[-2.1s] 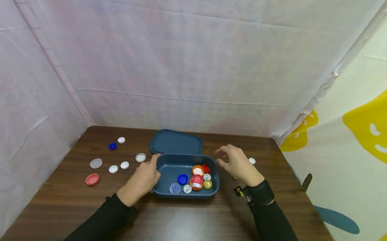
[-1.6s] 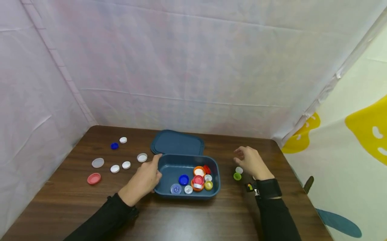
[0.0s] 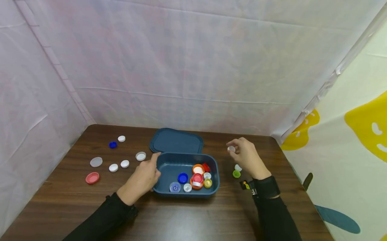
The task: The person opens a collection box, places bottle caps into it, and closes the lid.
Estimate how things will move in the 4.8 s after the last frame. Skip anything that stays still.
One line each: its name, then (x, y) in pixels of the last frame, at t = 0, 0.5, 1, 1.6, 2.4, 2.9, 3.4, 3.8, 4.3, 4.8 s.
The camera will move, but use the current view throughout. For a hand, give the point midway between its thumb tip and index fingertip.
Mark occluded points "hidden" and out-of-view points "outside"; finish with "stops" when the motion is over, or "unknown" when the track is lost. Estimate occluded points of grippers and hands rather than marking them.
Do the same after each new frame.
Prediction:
white bottle cap: (231, 149) (208, 163) (199, 177) stops
white bottle cap: (238, 167) (238, 167) (238, 167) (238, 167) (238, 167) (238, 168) (237, 166) (236, 165) (227, 164) (216, 162)
right hand: (226, 149) (203, 165) (196, 175) (202, 166) (225, 154) (233, 161) (231, 164) (232, 164) (227, 158) (210, 162)

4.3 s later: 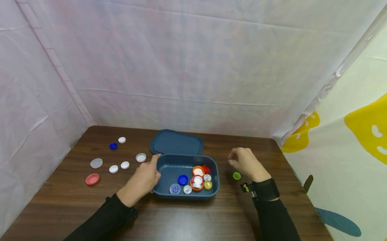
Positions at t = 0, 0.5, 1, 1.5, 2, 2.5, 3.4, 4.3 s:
white bottle cap: (227, 165) (216, 164) (212, 171) (208, 178) stops
white bottle cap: (256, 175) (256, 175) (256, 175) (256, 175) hidden hidden (253, 175) (229, 166)
right hand: (227, 160) (210, 164) (200, 172) (207, 166) (226, 163) (243, 169) (247, 174) (223, 166)

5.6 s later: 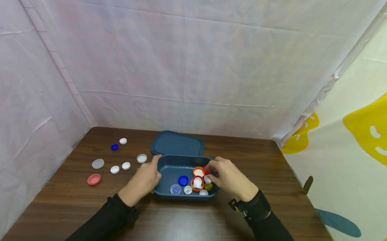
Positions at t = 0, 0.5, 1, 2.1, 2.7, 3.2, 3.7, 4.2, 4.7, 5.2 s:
green bottle cap: (236, 177) (236, 177) (236, 177) (233, 172) (228, 164) (205, 176) (194, 193) stops
left hand: (158, 163) (158, 164) (158, 164) (158, 164) (158, 164) (158, 163) (158, 164) (159, 164) (158, 163) (153, 154)
right hand: (206, 174) (218, 166) (225, 168) (228, 173) (223, 165) (199, 178) (198, 178) (206, 165) (210, 167) (210, 167)

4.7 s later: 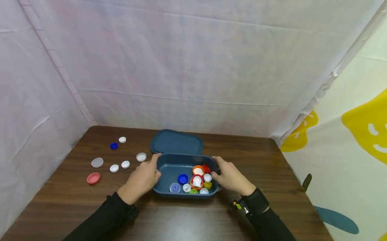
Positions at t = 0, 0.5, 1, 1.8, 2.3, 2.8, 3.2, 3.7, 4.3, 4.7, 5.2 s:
wide white bottle cap: (141, 157) (142, 157) (142, 157) (144, 154) (164, 158) (170, 175) stops
left hand: (158, 162) (152, 153) (146, 156) (146, 155) (167, 159) (175, 170) (173, 167) (161, 152) (124, 143) (115, 147) (118, 152)

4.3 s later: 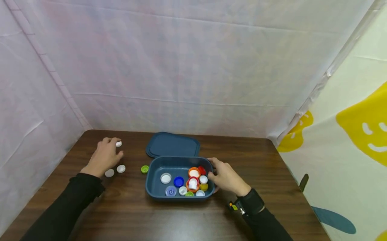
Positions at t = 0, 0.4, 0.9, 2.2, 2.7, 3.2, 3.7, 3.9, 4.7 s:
blue bottle cap: (111, 149) (111, 149) (114, 151) (151, 157) (165, 180) stops
left hand: (120, 146) (110, 150) (114, 156) (153, 158) (166, 177) (161, 166) (127, 156) (111, 158) (100, 165)

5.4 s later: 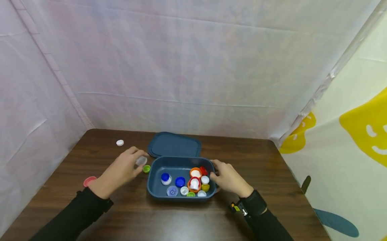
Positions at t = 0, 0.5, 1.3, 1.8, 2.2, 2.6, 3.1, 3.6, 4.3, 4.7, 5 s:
translucent round cap: (141, 161) (165, 183) (165, 186) stops
white bottle cap: (120, 143) (120, 143) (120, 143) (122, 144) (123, 145) (125, 146) (125, 152) (138, 152) (172, 174) (174, 182) (174, 182)
left hand: (145, 161) (170, 182) (145, 155) (128, 147) (126, 146) (127, 148) (126, 152) (143, 154) (175, 176) (175, 177) (166, 169)

